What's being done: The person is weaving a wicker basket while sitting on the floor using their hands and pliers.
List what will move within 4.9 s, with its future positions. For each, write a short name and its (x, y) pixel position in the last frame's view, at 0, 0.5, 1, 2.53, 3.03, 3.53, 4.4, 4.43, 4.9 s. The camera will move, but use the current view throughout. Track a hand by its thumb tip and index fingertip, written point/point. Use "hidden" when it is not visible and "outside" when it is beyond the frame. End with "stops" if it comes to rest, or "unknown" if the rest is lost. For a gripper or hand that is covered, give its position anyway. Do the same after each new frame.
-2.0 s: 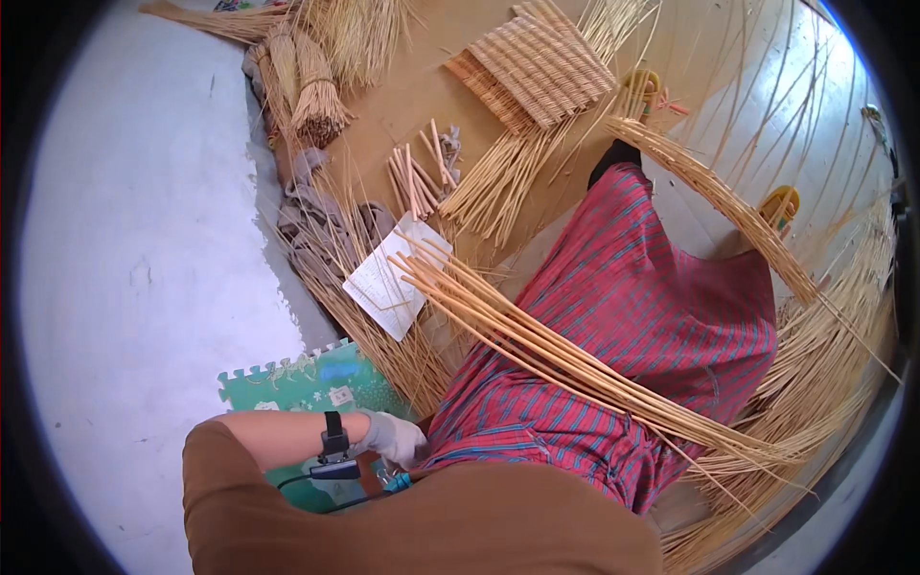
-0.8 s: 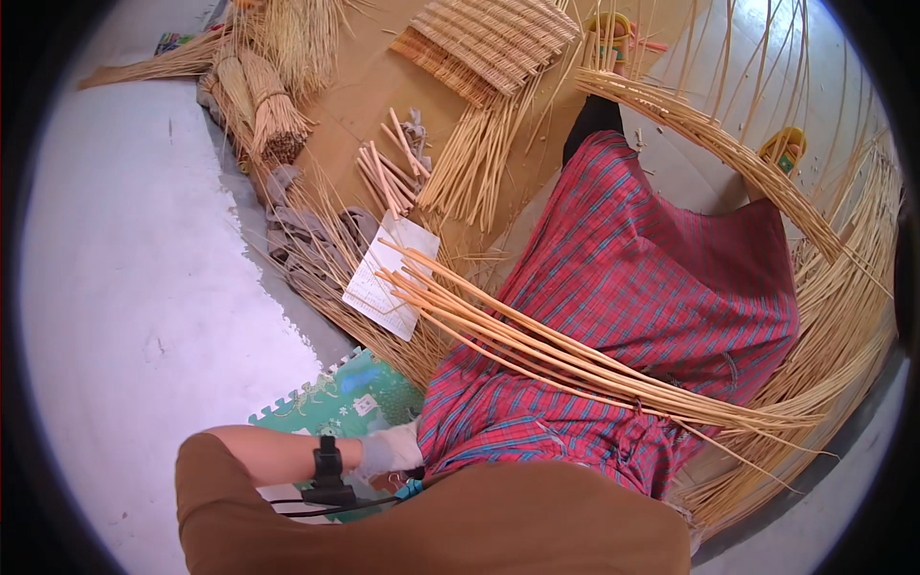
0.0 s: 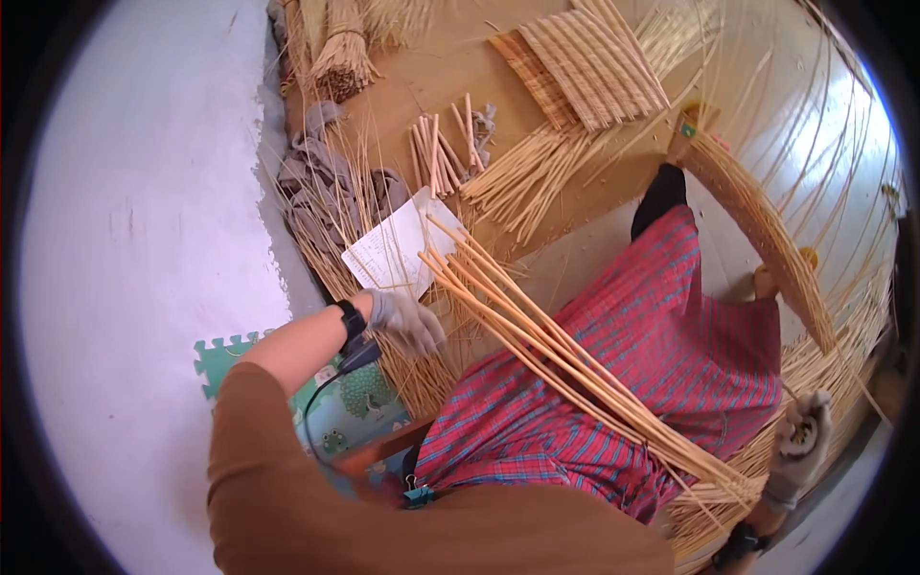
blue tape measure: (802, 431) (722, 446) (716, 433) (734, 313) (717, 318) (664, 123) (650, 142) stops
left hand: (422, 349)/(434, 343) (433, 318)/(421, 299) (443, 317)/(434, 308) (751, 314)/(746, 309) (755, 316)/(745, 309) (642, 111)/(656, 106) (627, 125)/(632, 121) stops
right hand: (822, 413)/(811, 406) (747, 417)/(738, 407) (737, 413)/(732, 402) (747, 333)/(768, 321) (748, 328)/(753, 305) (822, 367)/(821, 372) (804, 379)/(806, 356) stops

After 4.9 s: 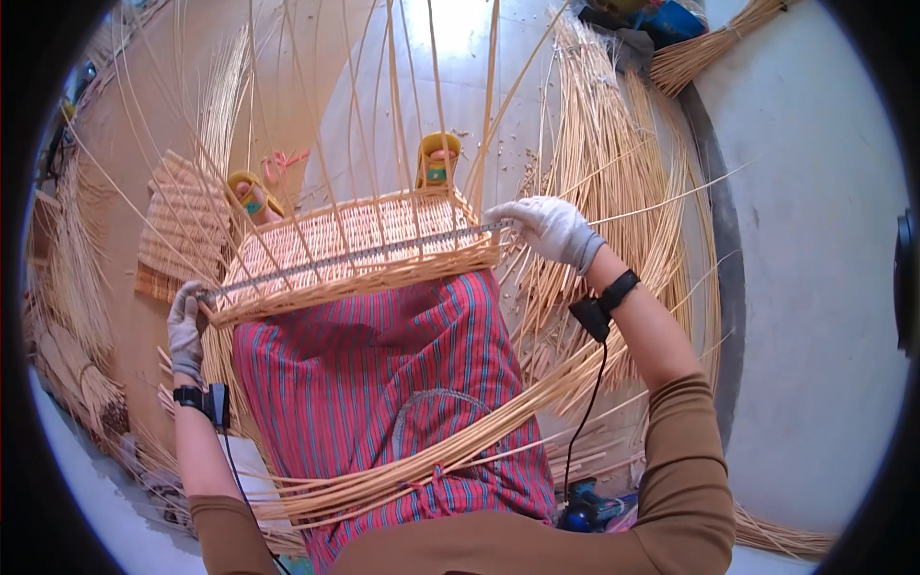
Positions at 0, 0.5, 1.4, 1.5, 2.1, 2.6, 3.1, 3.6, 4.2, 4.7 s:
blue tape measure: (203, 298) (202, 290) (393, 413) stops
long wicker strand: (632, 211) (632, 211) (547, 231) (548, 231) (417, 277) (409, 265) (413, 268) (416, 283) (621, 188) (575, 303)
left hand: (191, 295)/(196, 284) (197, 286)/(201, 275) (468, 258)/(472, 219) (466, 257)/(472, 218) (476, 248)/(477, 216) (391, 236)/(422, 228) (398, 237)/(423, 228) (402, 256)/(421, 244) (472, 275)/(474, 216) (462, 271)/(474, 231)
right hand: (523, 226)/(495, 216) (517, 222)/(492, 213) (534, 244)/(543, 227) (537, 244)/(550, 227) (456, 260)/(437, 239) (496, 238)/(501, 234) (543, 202)/(525, 201) (497, 225)/(498, 202) (612, 182)/(597, 177) (599, 281)/(589, 279)

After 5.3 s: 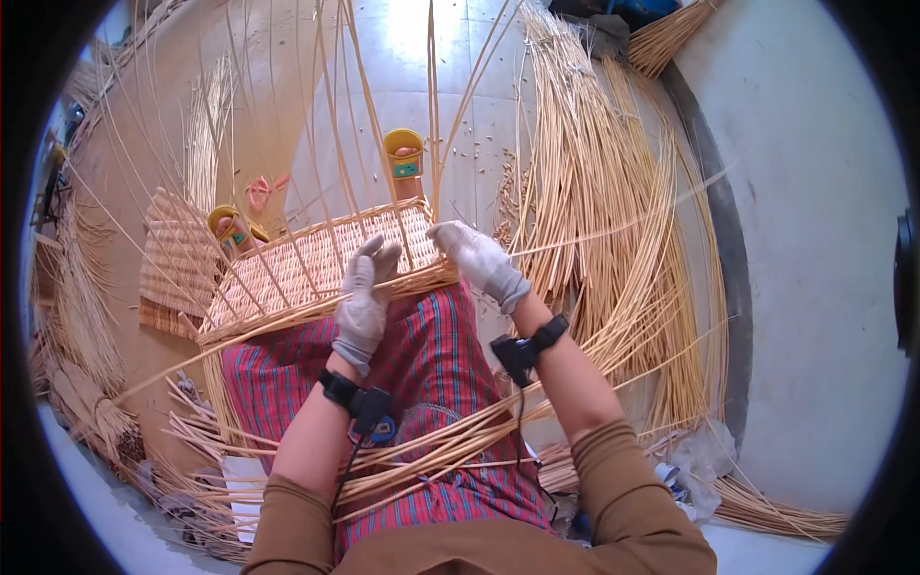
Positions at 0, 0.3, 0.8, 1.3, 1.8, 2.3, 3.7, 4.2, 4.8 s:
rectangular wicker basket: (325, 269) (324, 265) (338, 265) (330, 277) (319, 286) (308, 264) (303, 263) (312, 264) (316, 263)
long wicker strand: (352, 295) (401, 261) hidden hidden hidden hidden hidden hidden hidden
long wicker strand: hidden hidden hidden hidden (504, 298) (449, 238) (289, 148) (433, 251) (447, 245)
left hand: (364, 259)/(384, 244) (371, 222)/(382, 234) (314, 293)/(303, 256) (326, 340)/(315, 304) (247, 336)/(253, 332) (308, 299)/(293, 272) (343, 257)/(349, 269) (359, 268)/(357, 270) (342, 249)/(348, 275)
right hand: (424, 251)/(432, 222) (425, 263)/(445, 243) (459, 239)/(466, 232) (425, 439)/(425, 433) (489, 287)/(494, 268) (450, 236)/(458, 230) (329, 192)/(308, 143) (436, 237)/(430, 236) (446, 237)/(442, 236)

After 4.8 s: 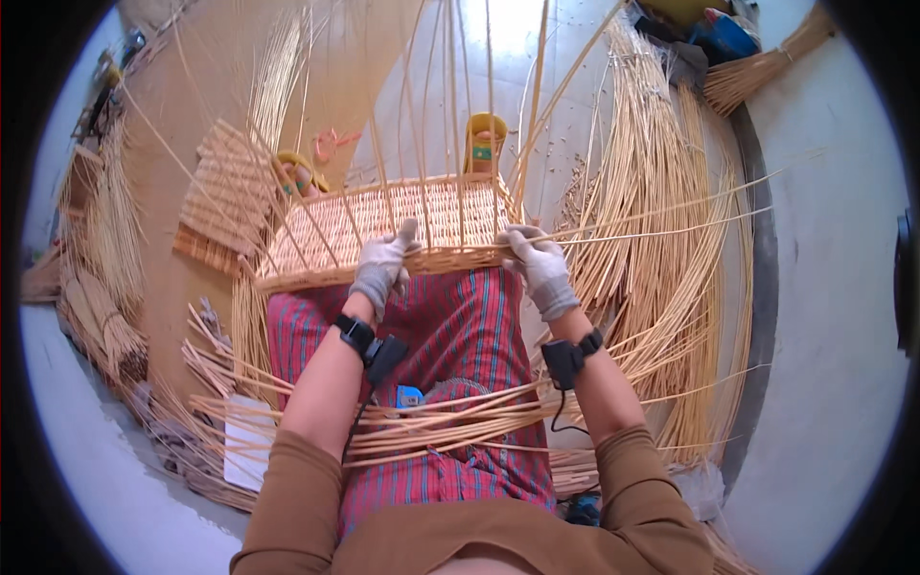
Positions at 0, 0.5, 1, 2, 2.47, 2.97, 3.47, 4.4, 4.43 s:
rectangular wicker basket: (385, 230) (393, 232) (387, 235) (369, 240) (369, 240) (370, 238) stops
long wicker strand: (525, 241) (461, 121) (604, 248) hidden hidden hidden hidden hidden hidden
long wicker strand: hidden hidden hidden (524, 252) (523, 245) (478, 183) (485, 214) (447, 115) (451, 116)
left hand: (416, 222)/(413, 248) (474, 235)/(470, 243) (471, 257)/(459, 223) (339, 288)/(327, 256) (339, 277)/(332, 261) (401, 258)/(401, 261) (398, 252)/(397, 260) (445, 237)/(445, 252) (445, 237)/(444, 252)
right hand: (520, 233)/(515, 231) (481, 148)/(479, 101) (504, 259)/(500, 229) (527, 242)/(528, 237) (524, 237)/(528, 240) (459, 186)/(459, 177) (474, 196)/(463, 190) (444, 154)/(438, 117) (457, 162)/(455, 125)

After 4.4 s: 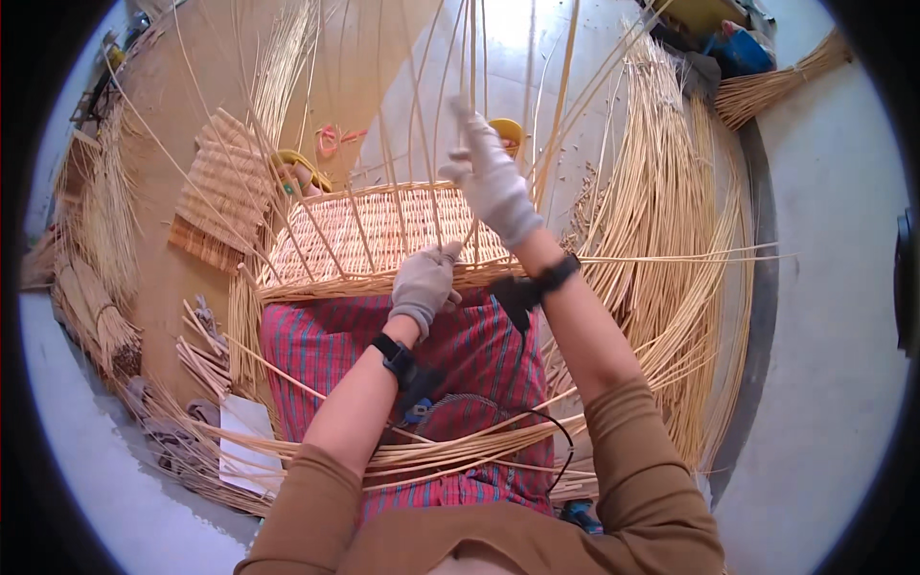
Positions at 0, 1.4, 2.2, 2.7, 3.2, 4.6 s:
rectangular wicker basket: (385, 240) (409, 244) (411, 245) (412, 245) (398, 236) (374, 248)
long wicker strand: (473, 122) (571, 242) (585, 285) (440, 280) hidden hidden
left hand: (459, 247)/(455, 262) (513, 259)/(505, 223) (507, 269)/(539, 241) (463, 246)/(473, 235) (589, 248)/(604, 188) (325, 285)/(336, 265)
right hand: (479, 173)/(480, 135) (575, 237)/(576, 228) (585, 290)/(592, 286) (525, 248)/(535, 227) (524, 230)/(539, 229) (385, 277)/(381, 267)

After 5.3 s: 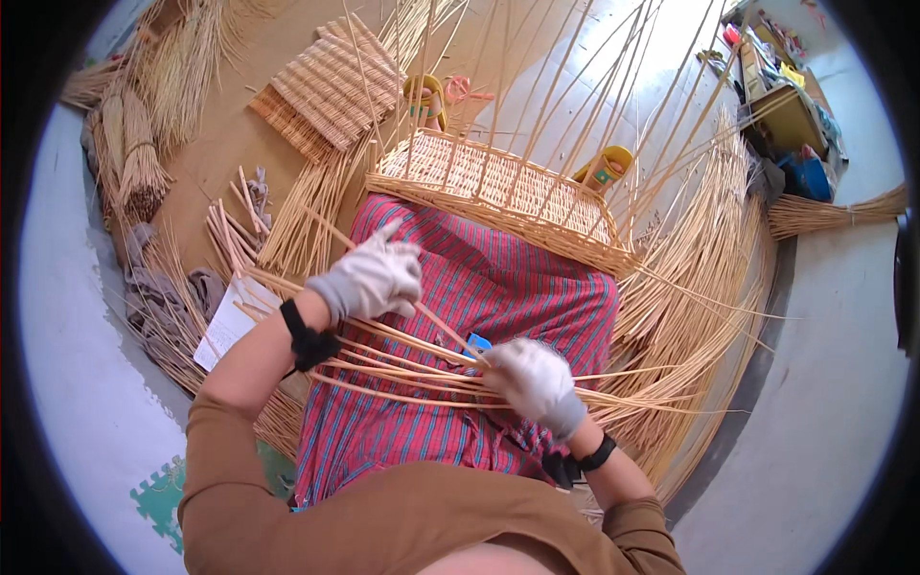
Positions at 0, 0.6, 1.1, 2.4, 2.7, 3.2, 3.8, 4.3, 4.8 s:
rectangular wicker basket: (500, 198) (500, 198) (503, 186) (513, 202) (517, 206) (517, 208) (514, 192) (520, 198) (498, 185)
long wicker strand: (482, 364) (546, 281) (606, 263) (647, 273) hidden hidden hidden hidden hidden
long wicker strand: hidden hidden hidden hidden hidden hidden (493, 418) (587, 272) (595, 230)
bunch of wicker rods: (438, 382) (438, 382) (438, 382) (438, 382) (466, 410) (443, 408) stops
left hand: (412, 309)/(417, 294) (485, 269)/(489, 270) (430, 209)/(429, 173) (402, 187)/(406, 169) (392, 184)/(399, 169) (401, 182)/(408, 161) (433, 214)/(422, 186) (433, 222)/(424, 212) (436, 209)/(452, 185)
right hand: (496, 367)/(496, 357) (519, 288)/(521, 257) (602, 251)/(609, 253) (658, 283)/(653, 284) (702, 387)/(699, 387) (647, 392)/(655, 405) (498, 426)/(492, 416) (583, 285)/(587, 276) (594, 227)/(591, 220)

